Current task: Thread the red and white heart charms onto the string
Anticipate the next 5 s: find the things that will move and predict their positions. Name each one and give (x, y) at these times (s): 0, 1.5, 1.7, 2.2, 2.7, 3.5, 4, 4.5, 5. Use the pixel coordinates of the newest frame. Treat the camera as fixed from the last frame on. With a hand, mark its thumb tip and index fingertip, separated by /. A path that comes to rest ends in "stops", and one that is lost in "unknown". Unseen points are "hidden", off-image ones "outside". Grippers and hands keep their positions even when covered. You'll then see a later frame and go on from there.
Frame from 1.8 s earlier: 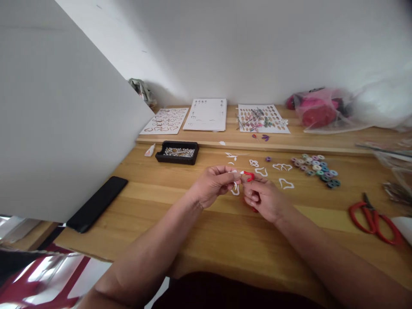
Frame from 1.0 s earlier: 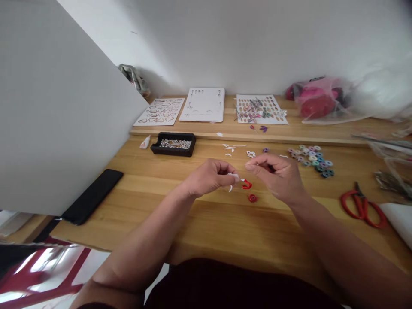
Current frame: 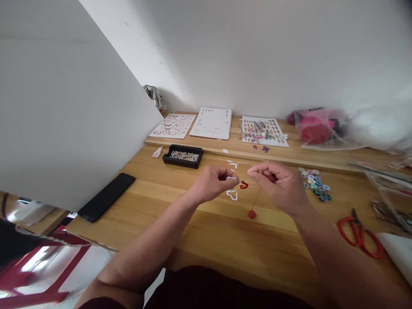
red and white heart charm: (240, 182) (248, 140) (239, 133) (248, 157) (243, 137) (251, 157) (248, 140) (245, 138) (250, 142)
thin red thread: (256, 193) (245, 178) (240, 177) (253, 182) (240, 179) (251, 184) (243, 179) (245, 178) (240, 177)
left hand: (241, 179)/(236, 184) (246, 138)/(240, 142) (238, 130)/(235, 136) (248, 155)/(243, 158) (242, 135)/(237, 139) (250, 154)/(246, 156) (246, 139)/(242, 142) (244, 135)/(240, 140) (250, 141)/(248, 144)
right hand: (251, 172)/(250, 175) (245, 146)/(249, 150) (239, 150)/(244, 157) (259, 144)/(259, 149) (242, 152)/(248, 156) (256, 144)/(259, 148) (246, 151)/(251, 153) (246, 150)/(247, 148) (251, 153)/(254, 132)

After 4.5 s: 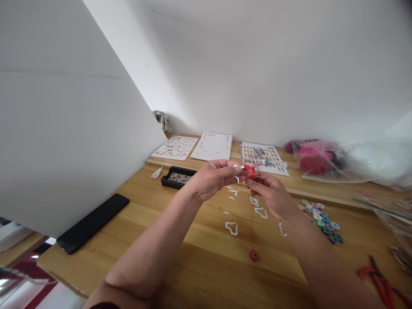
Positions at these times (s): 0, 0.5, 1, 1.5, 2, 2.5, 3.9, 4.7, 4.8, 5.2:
red and white heart charm: (245, 169) (250, 174) (252, 176) (248, 176) stops
left hand: (243, 167)/(239, 171) (249, 174)/(247, 176) (253, 175)/(250, 178) (253, 175)/(248, 180) (257, 177)/(251, 180) (255, 176)/(250, 180) (240, 167)/(246, 174) (247, 170)/(250, 177) (245, 166)/(249, 177) (254, 176)/(250, 180)
right hand: (245, 180)/(247, 177) (250, 185)/(253, 164) (251, 176)/(253, 176) (253, 175)/(254, 179) stops

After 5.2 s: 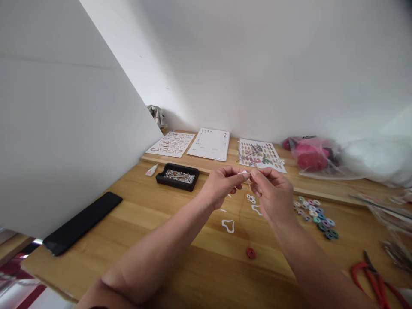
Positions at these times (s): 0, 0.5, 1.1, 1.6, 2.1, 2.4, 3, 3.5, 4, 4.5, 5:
red and white heart charm: (247, 174) (246, 174) (245, 165) (240, 167) (248, 184) (241, 165) (243, 182) (247, 177) (236, 166) (249, 187) (235, 162)
thin red thread: (241, 212) (242, 213) (237, 209) (243, 210) (243, 216) (238, 210) (254, 218) (243, 213) (249, 214) (250, 217) (236, 210)
left hand: (252, 173)/(247, 178) (252, 173)/(245, 178) (246, 165)/(239, 171) (238, 165)/(234, 169) (246, 178)/(240, 181) (240, 163)/(234, 167) (242, 176)/(237, 181) (245, 173)/(238, 177) (235, 164)/(231, 169) (247, 182)/(241, 183) (235, 162)/(230, 166)
right hand: (252, 170)/(255, 177) (251, 170)/(254, 177) (244, 173)/(248, 176) (246, 176)/(246, 181) (250, 172)/(251, 174) (241, 178)/(247, 183) (253, 172)/(254, 176) (246, 175)/(250, 179) (243, 179)/(247, 187) (250, 173)/(253, 175) (238, 179)/(243, 186)

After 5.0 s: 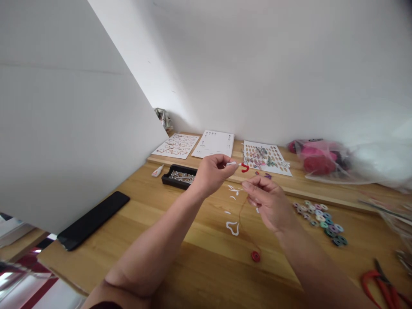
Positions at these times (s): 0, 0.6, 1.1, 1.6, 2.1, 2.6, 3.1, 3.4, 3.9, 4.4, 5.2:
red and white heart charm: (241, 166) (254, 186) (240, 168) (253, 190) (242, 167) (248, 190) (248, 171) (241, 174) (253, 188) (240, 169) (244, 167)
thin red thread: (241, 213) (249, 217) (243, 214) (258, 219) (243, 215) (260, 220) (243, 215) (249, 217) (252, 220) (249, 217) (242, 216)
left hand: (241, 165)/(235, 169) (252, 183)/(245, 185) (240, 167)/(235, 170) (251, 187)/(245, 188) (242, 166)/(237, 169) (248, 186)/(245, 191) (246, 168)/(241, 172) (239, 173)/(238, 176) (252, 186)/(247, 187) (239, 169)/(237, 172) (243, 166)/(238, 169)
right hand: (243, 182)/(249, 189) (253, 178)/(258, 181) (244, 182)/(249, 188) (255, 176)/(257, 181) (242, 185)/(247, 190) (257, 178)/(259, 183) (245, 185)/(251, 189) (246, 184)/(251, 189) (254, 181)/(257, 184) (244, 186)/(250, 193) (241, 187)/(248, 193)

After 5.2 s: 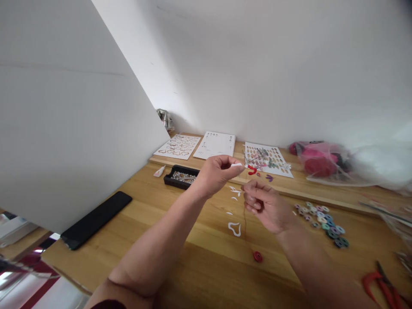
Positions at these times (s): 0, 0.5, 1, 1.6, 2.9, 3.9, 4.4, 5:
red and white heart charm: (247, 168) (251, 196) (247, 167) (259, 194) (252, 175) (265, 197) (252, 207) (277, 282)
thin red thread: (245, 216) (266, 220) (247, 215) (268, 218) (254, 214) (258, 225) (271, 250) (265, 295)
left hand: (246, 167)/(241, 169) (251, 192)/(246, 194) (246, 166)/(241, 169) (258, 191)/(250, 192) (251, 173)/(244, 176) (265, 194)/(256, 195) (253, 206)/(245, 207) (279, 285)/(262, 271)
right hand: (244, 187)/(250, 193) (259, 180)/(262, 186) (247, 187)/(254, 192) (261, 179)/(263, 184) (252, 184)/(256, 188) (266, 200)/(271, 204) (271, 234)/(274, 245) (274, 266)/(277, 263)

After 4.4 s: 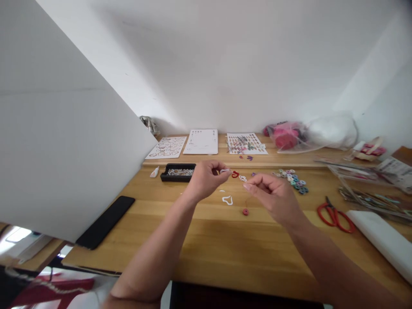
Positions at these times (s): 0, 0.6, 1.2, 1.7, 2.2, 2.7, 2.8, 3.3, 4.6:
red and white heart charm: (232, 173) (246, 203) (243, 219) (233, 207) (244, 233) (229, 208) (230, 211) (244, 227) (233, 209)
thin red thread: (246, 194) (245, 219) (252, 215) (234, 218) (244, 218) (234, 228) (238, 227) (240, 216) (238, 228)
left hand: (232, 172)/(228, 175) (246, 202)/(239, 203) (243, 216)/(236, 218) (232, 208)/(226, 209) (244, 234)/(237, 232) (229, 208)/(225, 210) (230, 211)/(226, 212) (245, 227)/(236, 226) (234, 209)/(228, 211)
right hand: (244, 184)/(248, 191) (246, 200)/(250, 201) (252, 210)/(254, 215) (237, 223)/(245, 226) (243, 214)/(249, 219) (237, 233)/(247, 238) (241, 228)/(249, 236) (241, 211)/(247, 215) (242, 230)/(251, 238)

